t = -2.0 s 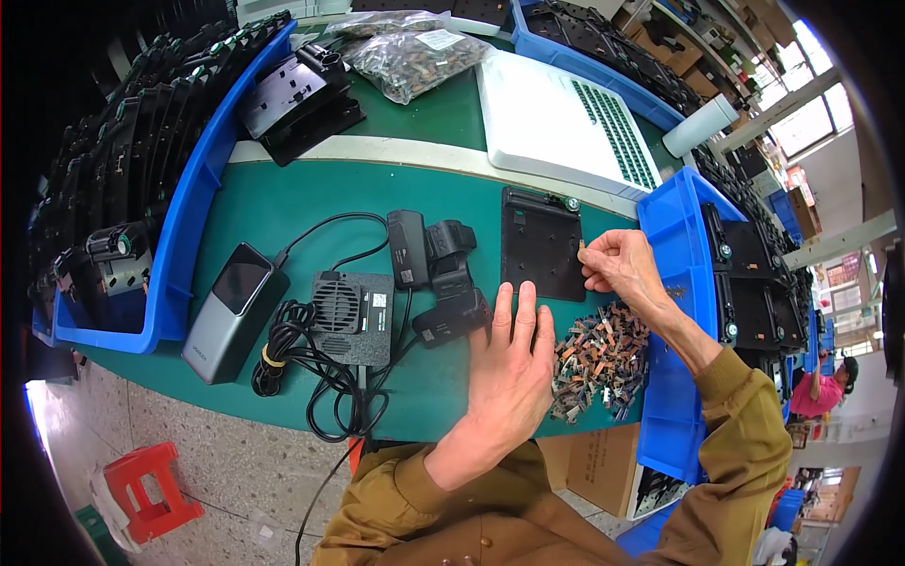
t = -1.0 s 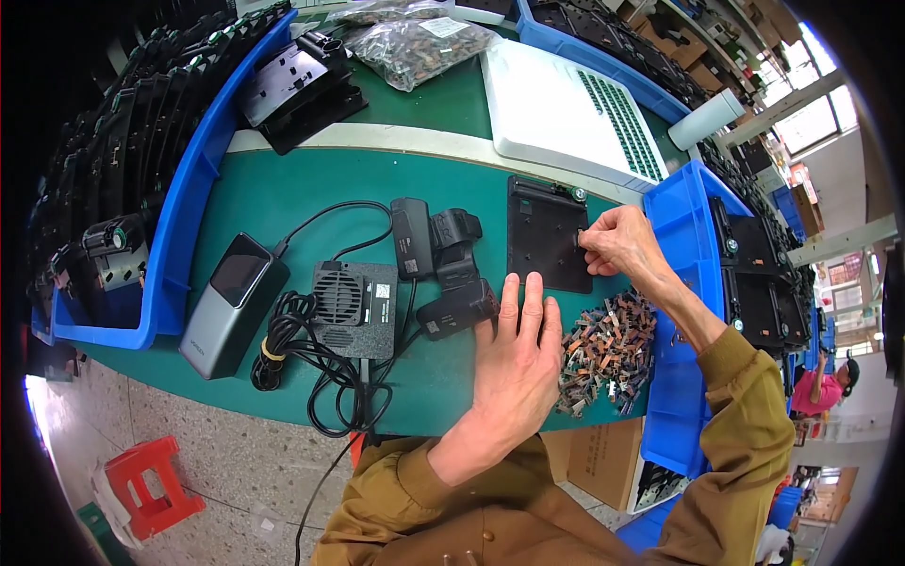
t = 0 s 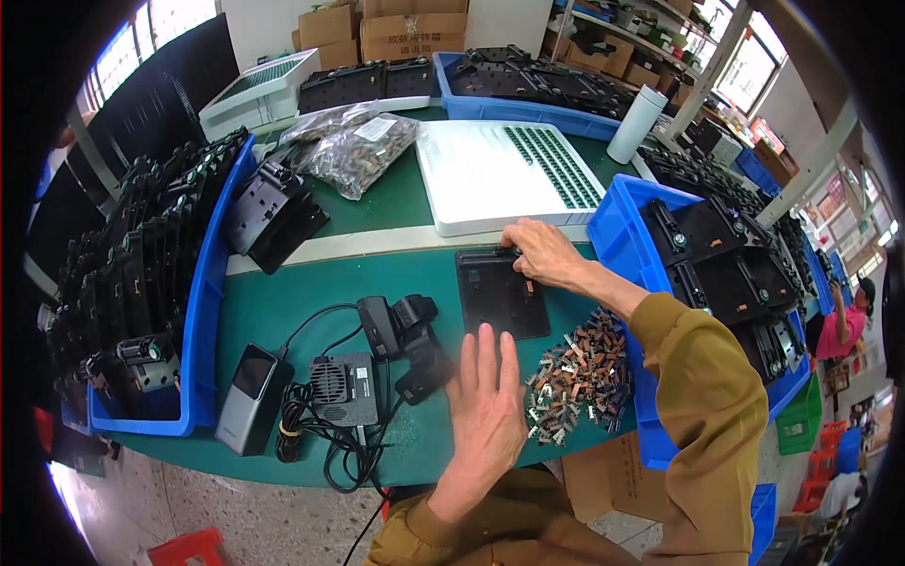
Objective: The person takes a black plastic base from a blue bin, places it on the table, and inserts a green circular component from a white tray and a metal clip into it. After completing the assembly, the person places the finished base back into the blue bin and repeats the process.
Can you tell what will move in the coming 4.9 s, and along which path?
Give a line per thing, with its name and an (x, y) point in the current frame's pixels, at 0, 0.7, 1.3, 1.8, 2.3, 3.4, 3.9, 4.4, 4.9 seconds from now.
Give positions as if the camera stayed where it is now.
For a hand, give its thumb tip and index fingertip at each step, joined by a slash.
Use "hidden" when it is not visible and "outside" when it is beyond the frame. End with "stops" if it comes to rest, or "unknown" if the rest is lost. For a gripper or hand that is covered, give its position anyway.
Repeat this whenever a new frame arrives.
black plastic base: (502, 293) (806, 299) (792, 348) (779, 345) hidden hidden hidden hidden hidden
black plastic base: (260, 204) (260, 204) (260, 204) (260, 204) (260, 204) (276, 198) (502, 264) (508, 296) (505, 303)
copper metal clip: (530, 287) (821, 326) hidden hidden hidden hidden hidden hidden hidden
left hand: (516, 393)/(504, 337) (494, 384)/(478, 324) (476, 392)/(467, 327) (475, 395)/(468, 331) (501, 392)/(499, 338) (538, 398)/(532, 352) (517, 393)/(507, 354) (520, 393)/(511, 343) (534, 410)/(510, 364)
right hand: (520, 259)/(513, 243) (828, 302)/(833, 286) (808, 363)/(813, 353) (801, 349)/(805, 342) (805, 268)/(806, 247) (308, 171)/(327, 156) (532, 216)/(514, 205) (523, 266)/(515, 253) (550, 164)/(543, 156)

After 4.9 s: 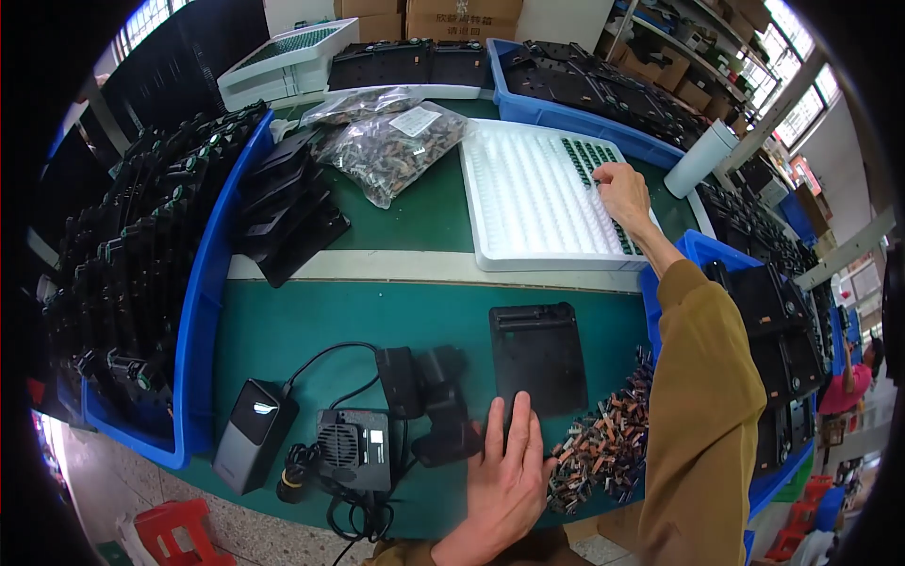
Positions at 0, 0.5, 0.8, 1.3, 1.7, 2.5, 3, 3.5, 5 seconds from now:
green circular component: hidden hidden (589, 177) (562, 286) (559, 301) (558, 301) (560, 301) (555, 301) (565, 305)
right hand: (599, 189)/(592, 178) (593, 178)/(589, 176) (593, 174)/(592, 172) (569, 273)/(569, 275) (565, 291)/(567, 299) (572, 299)/(567, 290) (571, 301)/(563, 285) (568, 301)/(564, 291) (583, 332)/(577, 314)

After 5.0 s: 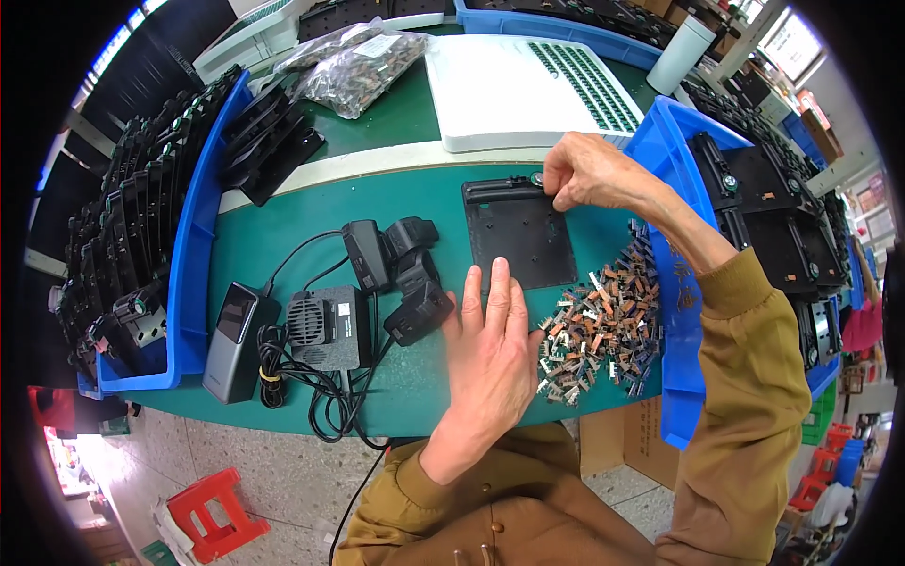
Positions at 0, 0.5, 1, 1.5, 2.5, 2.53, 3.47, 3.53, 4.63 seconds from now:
right hand: (565, 208)/(556, 192) (599, 272)/(595, 261) (567, 230)/(565, 223) (569, 228)/(559, 220) (563, 226)/(559, 215) (563, 228)/(559, 216) (563, 230)/(558, 220) (561, 231)/(556, 220) (541, 199)/(518, 171)

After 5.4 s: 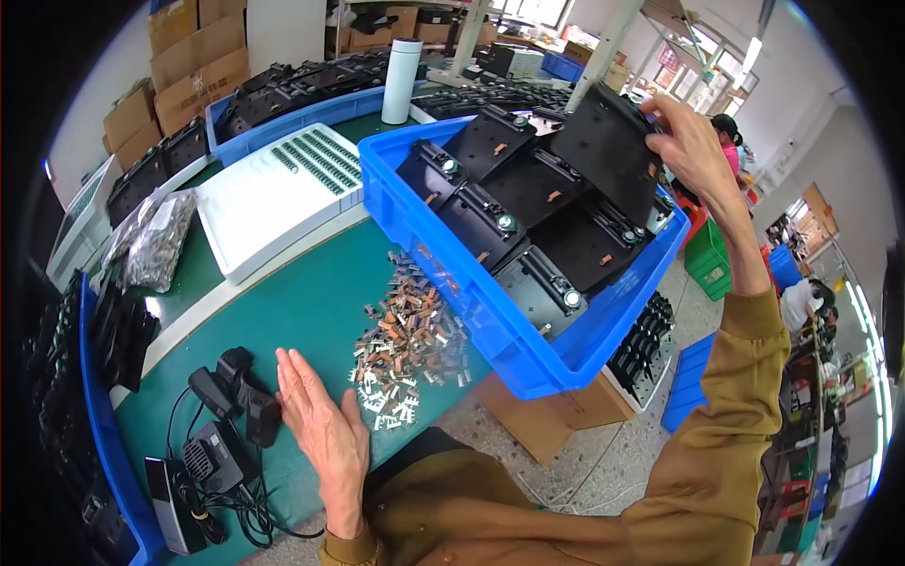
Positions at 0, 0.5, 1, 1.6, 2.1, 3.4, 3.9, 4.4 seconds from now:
black plastic base: (611, 153) (668, 198) (640, 211) (641, 209) (641, 209) hidden hidden hidden
right hand: (657, 136)/(649, 108) (701, 198)/(701, 189) (669, 202)/(669, 196) (662, 174)/(663, 159) (338, 288)/(326, 263) (233, 314)/(229, 303) (128, 308)/(124, 282) (130, 279)/(118, 278)

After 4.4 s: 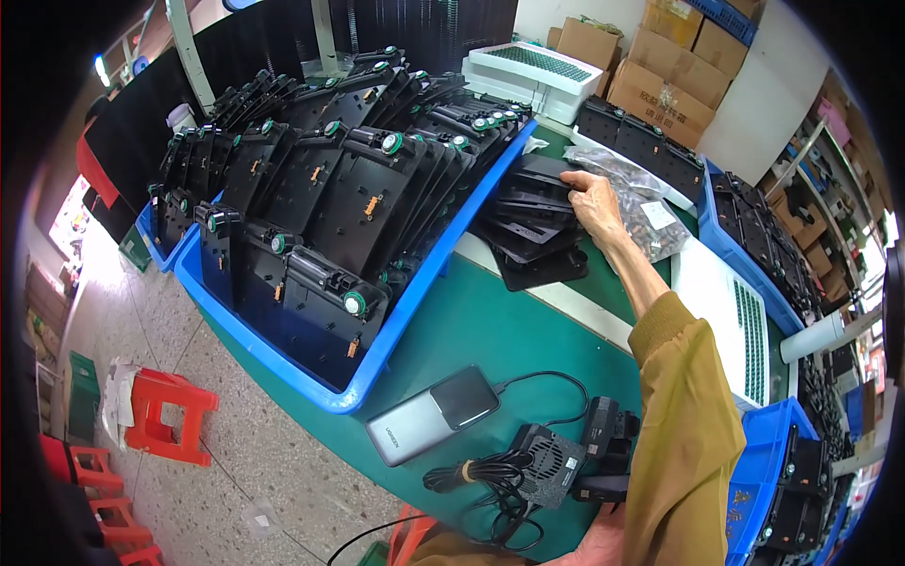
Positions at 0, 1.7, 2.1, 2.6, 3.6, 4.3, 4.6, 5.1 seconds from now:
black plastic base: (540, 174) (667, 444) stops
green circular component: hidden hidden hidden hidden hidden (749, 307) (724, 386) (703, 416)
left hand: (654, 543)/(669, 515) (626, 521)/(645, 482) (625, 515)/(640, 475) (623, 532)/(646, 492) (624, 532)/(648, 491) (625, 527)/(641, 487) (627, 518)/(642, 481) unknown
right hand: (576, 197)/(562, 176) (686, 415)/(689, 410) (724, 339)/(721, 334) (739, 324)/(737, 320) (737, 330)/(741, 327) (740, 304)/(739, 295) (713, 385)/(707, 363) (692, 411)/(688, 392)

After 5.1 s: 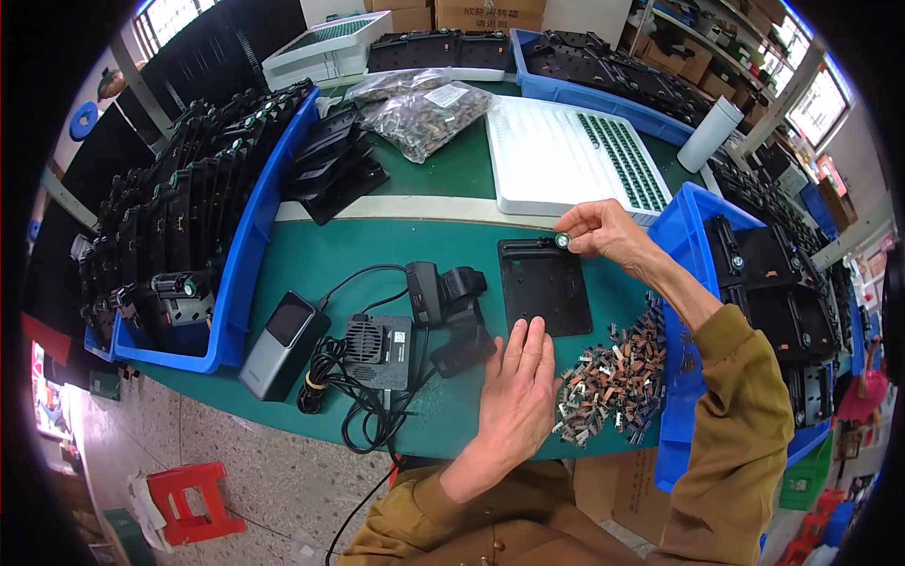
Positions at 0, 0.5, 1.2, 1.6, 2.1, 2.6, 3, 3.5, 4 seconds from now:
right hand: (572, 249)/(559, 232) (573, 245)/(571, 233) (578, 244)/(568, 232) (577, 242)/(573, 230) (579, 240)/(568, 232) (613, 265)/(608, 250) (613, 333)/(616, 316) (599, 282)/(602, 280) (588, 276)/(581, 269)

